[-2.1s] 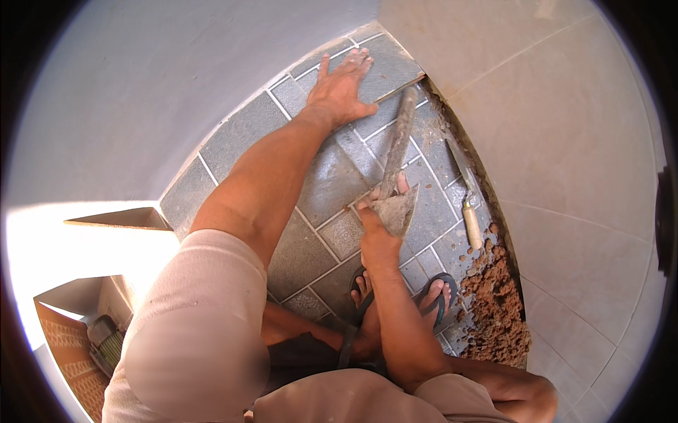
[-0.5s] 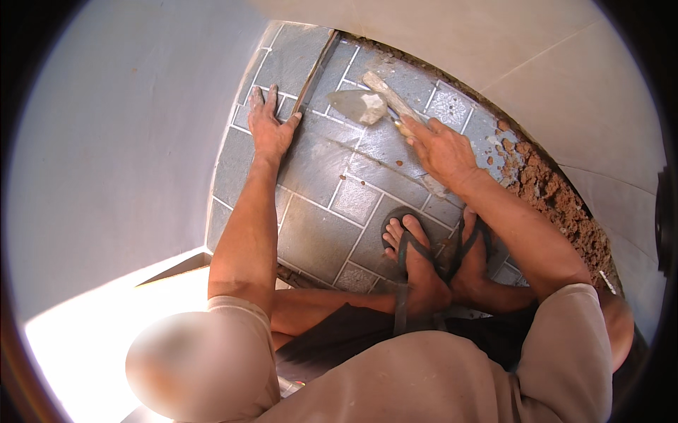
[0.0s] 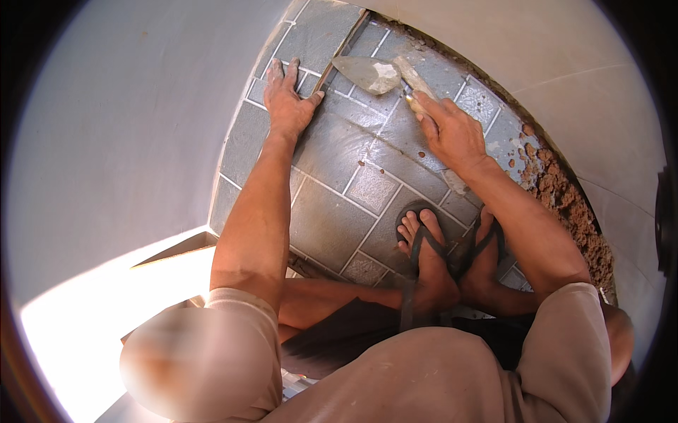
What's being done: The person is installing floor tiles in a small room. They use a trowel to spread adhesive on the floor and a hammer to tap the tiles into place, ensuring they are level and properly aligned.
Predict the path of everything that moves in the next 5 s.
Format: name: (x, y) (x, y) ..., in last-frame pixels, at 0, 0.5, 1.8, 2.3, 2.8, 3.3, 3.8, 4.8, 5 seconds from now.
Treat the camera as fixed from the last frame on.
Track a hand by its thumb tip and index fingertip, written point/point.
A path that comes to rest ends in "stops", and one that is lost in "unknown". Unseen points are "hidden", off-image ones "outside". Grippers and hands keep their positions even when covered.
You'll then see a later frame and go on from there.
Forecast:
pointed trowel with wooden handle: (398, 84) (400, 83) (389, 54) (399, 82) (384, 40) (434, 123) (472, 139) (472, 145) (474, 144)
narrow mortar-coated tile strip: (343, 49) (343, 49) (343, 49) (343, 49) (344, 57) (374, 32) stops
left hand: (321, 95)/(295, 59) (322, 94)/(296, 58) (325, 93)/(299, 59) (324, 94)/(298, 59) (328, 96)/(297, 59) (334, 88)/(295, 59) (363, 45)/(359, 38) (345, 46)/(344, 39) (342, 52)/(341, 44)
right hand: (424, 117)/(418, 94) (424, 114)/(416, 92) (424, 73)/(413, 60) (423, 111)/(414, 89) (413, 49)/(399, 38) (455, 148)/(460, 132) (498, 155)/(497, 143) (500, 162)/(497, 144) (499, 162)/(497, 145)

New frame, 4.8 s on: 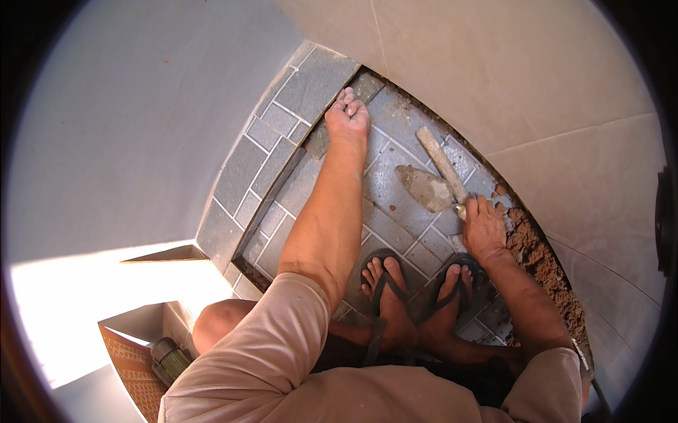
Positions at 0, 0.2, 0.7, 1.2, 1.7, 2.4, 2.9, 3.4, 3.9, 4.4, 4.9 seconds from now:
wooden-handled hatchet hammer: (453, 180) (453, 180) (453, 180) (453, 180) (449, 172) (383, 179) (397, 193) (397, 193) (397, 193) (380, 190) (378, 201)
pointed trowel with wooden handle: (448, 201) (451, 200) (451, 198) (450, 213) (425, 231) stops
narrow mortar-coated tile strip: (362, 92) (362, 92) (362, 92) (362, 92) (362, 92) (362, 92) (362, 92) (339, 114) (385, 152) (409, 149) (409, 149)
left hand: (343, 96)/(343, 89) (339, 101)/(340, 93) (343, 98)/(347, 92) (236, 174)/(240, 158) (233, 198)/(233, 177) (233, 203)/(233, 181) (237, 202)/(237, 180) (236, 201)/(236, 179) (236, 199)/(238, 179) (233, 194)/(233, 175) (264, 149)/(266, 125)
right hand: (472, 219)/(471, 202) (471, 219)/(471, 202) (473, 222)/(472, 205) (469, 246)/(464, 226) (457, 198)/(458, 169) (398, 187)/(377, 169) (373, 150)/(358, 124) (366, 118)/(352, 106) (419, 148)/(405, 136) (397, 173)/(429, 179) (405, 172)/(409, 169)

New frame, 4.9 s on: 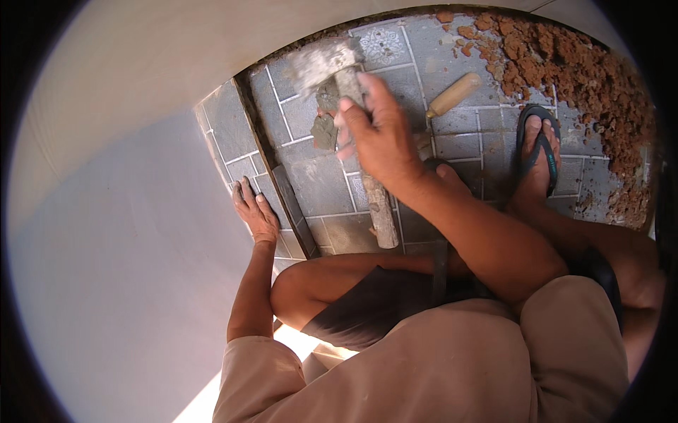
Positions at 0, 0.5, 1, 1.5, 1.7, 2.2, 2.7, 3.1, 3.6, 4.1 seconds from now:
wooden-handled hatchet hammer: (362, 143) (307, 131) (312, 126) (309, 125) (310, 128) (311, 135) (318, 146) (323, 156) (318, 140) (318, 129)
right hand: (340, 105)/(347, 95) (280, 82)/(297, 79) (280, 82)/(295, 78) (278, 80)/(295, 72) (279, 84)/(295, 76) (287, 86)/(305, 71) (284, 105)/(296, 95) (291, 120)/(304, 113) (283, 103)/(295, 95) (278, 91)/(293, 78)

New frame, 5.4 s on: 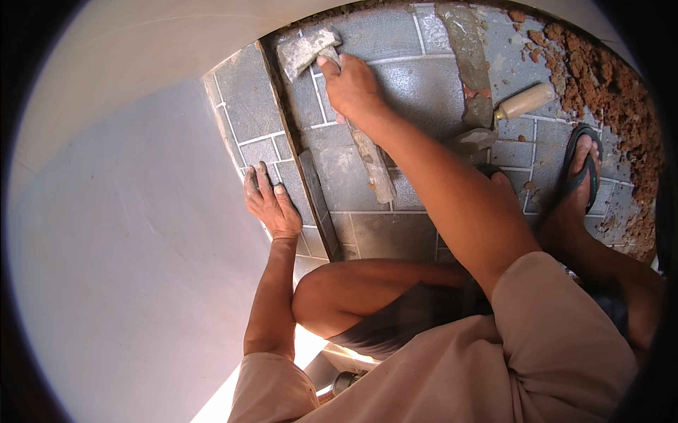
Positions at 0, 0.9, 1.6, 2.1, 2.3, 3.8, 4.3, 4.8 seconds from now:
wooden-handled hatchet hammer: (352, 114) (349, 111) (310, 118) (313, 116) (321, 119) (406, 141) (568, 181) (588, 212)
left hand: (280, 187)/(261, 165) (277, 189)/(258, 167) (278, 189)/(257, 167) (278, 188)/(258, 167) (278, 188)/(258, 167) (279, 186)/(260, 165) (281, 71)/(287, 61) (274, 72)/(283, 50)
right hand: (322, 57)/(334, 70) (311, 64)/(330, 65) (306, 57)/(307, 78) (303, 60)/(307, 81) (303, 63)/(309, 82) (347, 108)/(370, 103) (548, 179)/(551, 150) (580, 222)/(583, 196)

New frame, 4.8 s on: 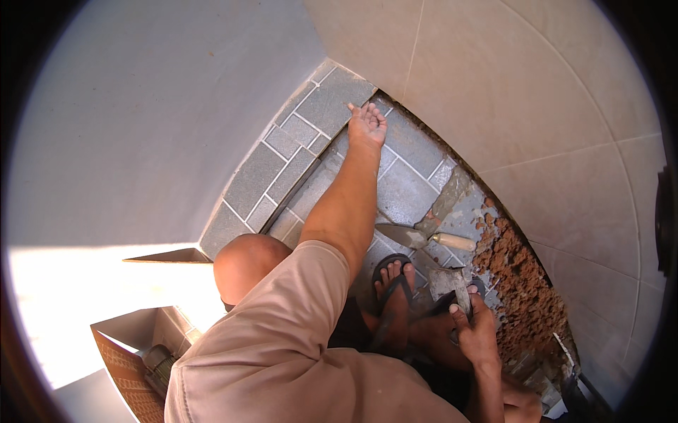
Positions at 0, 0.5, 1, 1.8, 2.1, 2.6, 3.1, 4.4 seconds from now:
wooden-handled hatchet hammer: (463, 306) (459, 304) (452, 308) (495, 260) (488, 258) stops
pointed trowel with wooden handle: (426, 238) (426, 238) (426, 238) (426, 238) (426, 238) (421, 238) (417, 238) (478, 255)
narrow mortar-coated tile strip: (445, 202) (445, 202) (445, 202) (448, 201) (446, 203) (439, 195) (425, 185) (423, 226)
left hand: (350, 105)/(367, 102) (351, 104)/(360, 102) (351, 103)/(357, 99) (432, 207)/(416, 204) (425, 194)/(412, 197) (415, 192)/(415, 199) (406, 188)/(412, 189) (419, 225)/(429, 216)
right hand: (456, 308)/(463, 298) (451, 307)/(457, 297) (442, 310)/(448, 300) (482, 248)/(490, 233) (443, 220)/(449, 213) (431, 208)/(429, 202) (433, 244)/(433, 229) (467, 274)/(483, 254)

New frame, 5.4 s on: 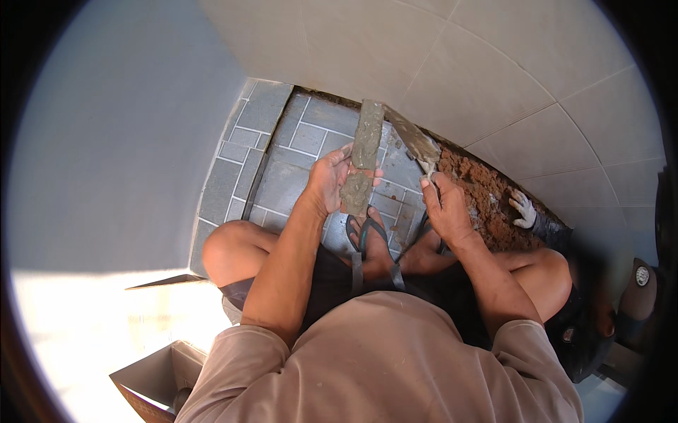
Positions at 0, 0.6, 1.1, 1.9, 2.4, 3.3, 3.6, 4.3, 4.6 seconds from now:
pointed trowel with wooden handle: (428, 166) (412, 193) (419, 178) (433, 135) (427, 146) (410, 170) (408, 172) (399, 192) (395, 203)
narrow mortar-coated tile strip: (363, 155) (351, 144) (354, 144) (366, 156) (366, 161) (354, 163) (355, 162) (352, 157) (340, 152)
left hand: (344, 149)/(367, 145) (337, 144)/(354, 127) (340, 145)/(356, 130) (351, 152)/(368, 143) (352, 155)/(370, 149) (343, 159)/(358, 151) (344, 157)/(359, 150) (339, 152)/(356, 144) (326, 146)/(342, 139)
right hand: (424, 183)/(430, 184) (425, 196)/(429, 211) (429, 187)/(437, 189) (441, 142)/(449, 152) (438, 151)/(443, 162) (417, 184)/(425, 194) (415, 185)/(420, 194) (405, 206)/(414, 212) (407, 217)/(415, 221)

